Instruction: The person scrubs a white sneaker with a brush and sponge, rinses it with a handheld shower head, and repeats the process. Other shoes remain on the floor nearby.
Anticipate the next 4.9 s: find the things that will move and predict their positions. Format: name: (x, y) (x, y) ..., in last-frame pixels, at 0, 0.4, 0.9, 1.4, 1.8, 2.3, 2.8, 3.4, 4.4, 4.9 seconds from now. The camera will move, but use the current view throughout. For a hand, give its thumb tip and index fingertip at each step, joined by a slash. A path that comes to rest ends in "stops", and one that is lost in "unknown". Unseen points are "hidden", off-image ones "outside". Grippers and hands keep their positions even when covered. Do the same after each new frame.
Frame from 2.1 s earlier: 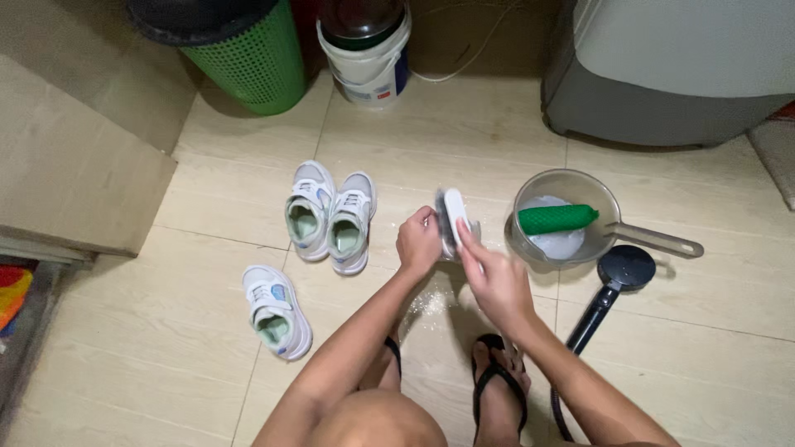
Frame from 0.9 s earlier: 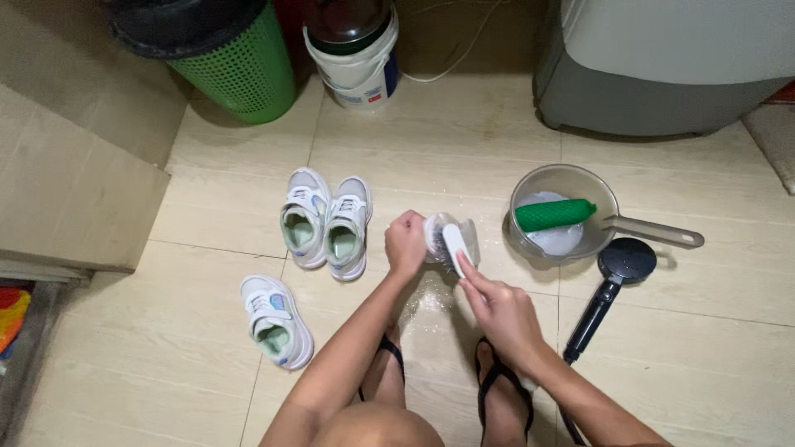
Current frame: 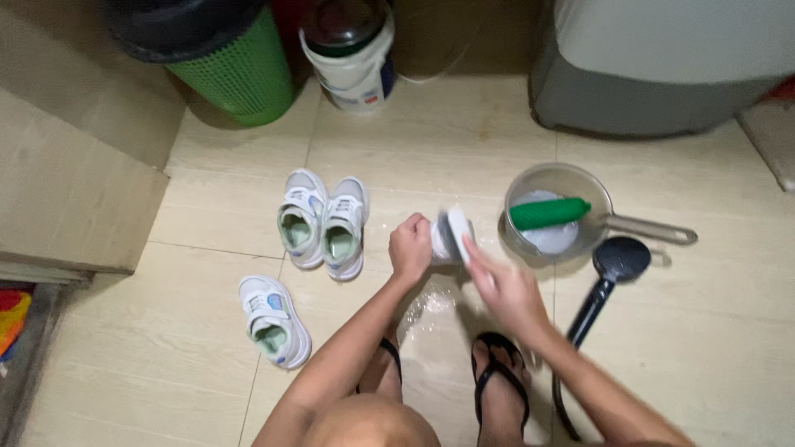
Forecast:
white sneaker: (442, 242) (442, 244) (442, 246) (435, 246) (434, 245) (432, 253) (428, 262) (420, 256) (418, 267) (421, 263)
white long-handled scrub brush: (458, 238) (461, 238) (456, 247) (456, 236) (456, 243) (434, 257) (476, 246) (467, 249) (451, 250) (467, 237)
left hand: (420, 222)/(429, 225) (423, 217)/(429, 221) (423, 217)/(430, 221) (419, 220)/(426, 223) (415, 220)/(422, 224) (397, 233)/(408, 237) (385, 247)/(398, 250) (396, 253)/(393, 246) (398, 269)/(396, 259) (398, 266)/(396, 256)
right hand: (475, 274)/(463, 247) (475, 273)/(464, 247) (472, 275)/(458, 254) (469, 277)/(457, 254) (471, 274)/(458, 252) (451, 278)/(446, 249) (477, 273)/(477, 261) (470, 268)/(470, 262) (465, 267)/(460, 250) (465, 271)/(466, 256)

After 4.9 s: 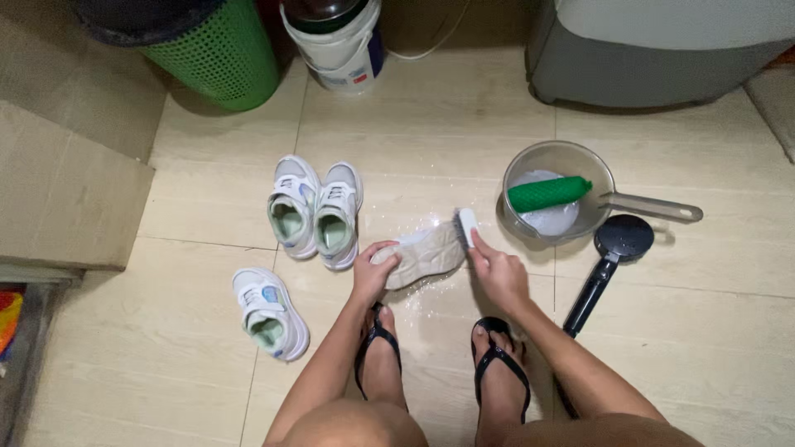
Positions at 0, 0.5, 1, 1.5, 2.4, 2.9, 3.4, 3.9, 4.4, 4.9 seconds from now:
white sneaker: (421, 256) (420, 259) (426, 241) (427, 239) (442, 225) (428, 228) (425, 228) (441, 221) (441, 222) (433, 220)
white long-handled scrub brush: (468, 231) (440, 264) (542, 280) (526, 298) stops
black handheld shower head: (611, 258) (611, 258) (611, 258) (619, 264) (546, 234) (480, 233) (471, 234) (534, 218) (563, 221) (509, 246)
left hand: (398, 259)/(395, 249) (401, 256)/(399, 246) (393, 239)/(386, 237) (402, 230)/(386, 229) (429, 211)/(424, 209) (425, 208)/(425, 199) (420, 199)/(423, 203) (426, 225)/(418, 212) stops
right hand: (466, 263)/(467, 247) (455, 284)/(450, 282) (532, 294)/(539, 268) (582, 268)/(622, 261) (532, 246)/(540, 264) (476, 255)/(487, 269) (475, 256)/(480, 266) (527, 239)/(529, 256) (548, 236)/(549, 258) (507, 265)/(508, 278)

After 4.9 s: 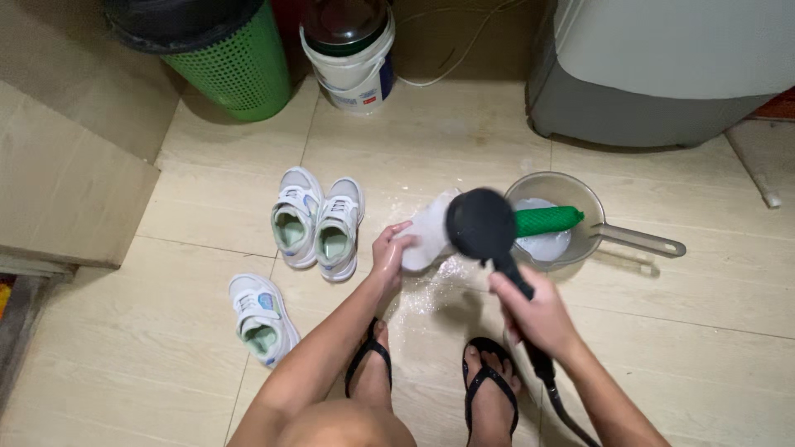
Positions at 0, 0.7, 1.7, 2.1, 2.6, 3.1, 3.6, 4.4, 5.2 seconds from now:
white sneaker: (427, 232) (432, 235) (435, 252) (437, 251) (436, 254) (437, 254) (418, 281) (434, 255) (429, 247)
black handheld shower head: (499, 255) (517, 238) (627, 296) (624, 257) stops
green mesh sponge: (545, 220) (545, 220) (545, 220) (545, 220) (530, 217) (524, 215) (431, 223) (487, 185) (526, 212)
left hand: (417, 239)/(410, 222) (423, 259)/(416, 230) (402, 239)/(417, 241) (416, 251)/(415, 244) (417, 258)/(415, 251) (405, 253)/(415, 252) (406, 260)/(418, 262) (395, 255)/(411, 249) (402, 262)/(405, 247)
right hand: (496, 278)/(497, 290) (538, 261)/(503, 270) (617, 302)/(644, 306) (537, 243)/(543, 246) (534, 235)/(538, 212) (506, 232)/(526, 218) (433, 265)/(415, 214) (501, 206)/(479, 168) (517, 207)/(533, 203)

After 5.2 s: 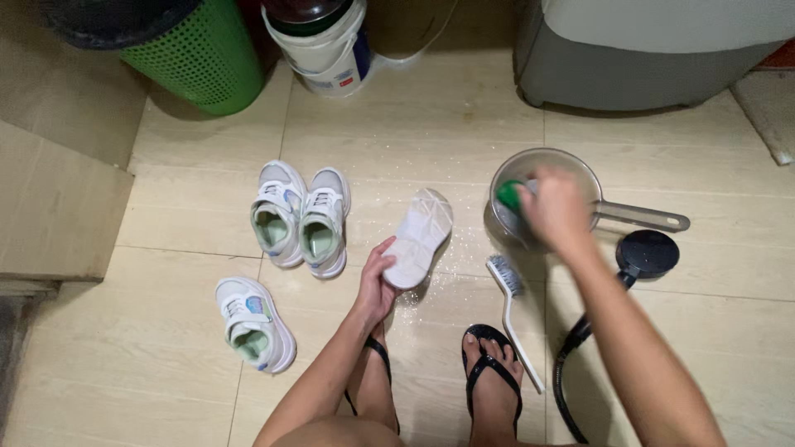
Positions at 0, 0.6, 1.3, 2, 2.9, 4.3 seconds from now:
white sneaker: (417, 238) (431, 229) (423, 238) (428, 242) (431, 233) (424, 238)
green mesh sponge: (517, 197) (527, 210) (527, 210) (520, 210) (435, 163) (541, 207)
left hand: (389, 257)/(392, 240) (394, 222)/(386, 208) (453, 265)/(419, 208) (454, 273)/(430, 213) (459, 257)/(431, 203) (451, 265)/(419, 204)
right hand: (507, 191)/(524, 185) (422, 251)/(469, 191) (479, 239)/(474, 229) (513, 220)/(532, 201) (441, 204)/(435, 146) (547, 203)/(562, 185)

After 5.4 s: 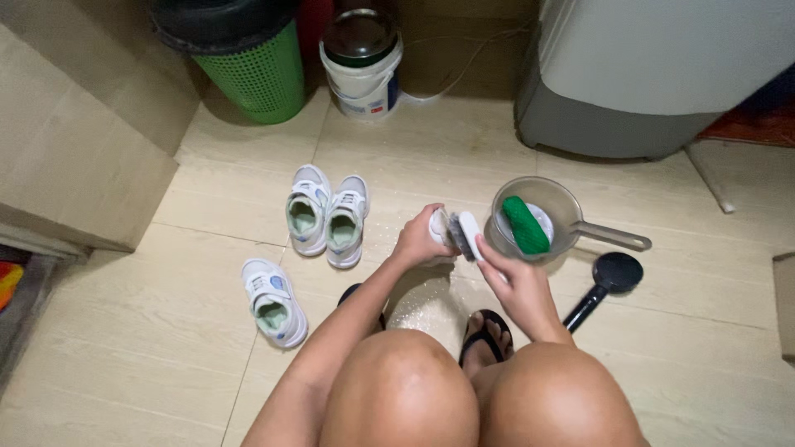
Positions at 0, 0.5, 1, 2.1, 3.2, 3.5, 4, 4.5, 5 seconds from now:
white sneaker: (440, 228) (436, 232) (445, 236) (454, 237) (455, 230) (456, 227) (453, 225) (457, 236) (457, 238)
white long-handled scrub brush: (468, 238) (457, 241) (461, 218) (476, 249) (472, 220) (495, 244) (479, 242) (473, 217) (471, 222)
left hand: (457, 254)/(440, 206) (456, 256)/(443, 209) (461, 264)/(455, 218) (463, 261)/(463, 213) (474, 251)/(457, 219) (474, 244)/(449, 203) (474, 247)/(449, 205) (478, 257)/(456, 217) (481, 257)/(456, 224)
right hand: (479, 269)/(478, 243) (468, 257)/(465, 236) (471, 239)/(470, 216) (481, 263)/(483, 237) (475, 255)/(472, 224) (494, 280)/(493, 248) (485, 270)/(482, 240) (479, 250)/(475, 224) (483, 245)/(478, 222)

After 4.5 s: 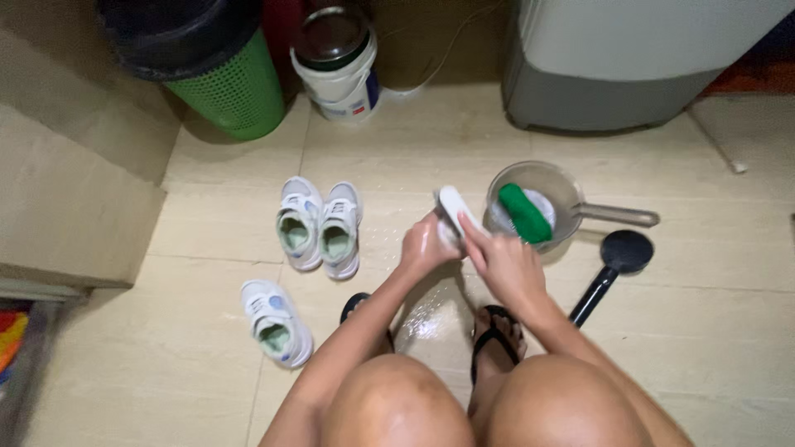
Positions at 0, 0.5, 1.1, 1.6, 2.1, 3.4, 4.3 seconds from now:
white long-handled scrub brush: (457, 212) (455, 219) (463, 233) (490, 249) (463, 244) (457, 254) (457, 228)
left hand: (468, 252)/(443, 213) (472, 251)/(444, 220) (467, 245)/(444, 204) (457, 244)/(426, 201) (456, 257)/(443, 205) (454, 259)/(441, 210) (448, 263)/(430, 217)
right hand: (466, 247)/(460, 220) (469, 241)/(462, 218) (476, 261)/(468, 232) (500, 283)/(496, 258) (477, 265)/(471, 240) (467, 273)/(463, 249) (465, 248)/(467, 227)

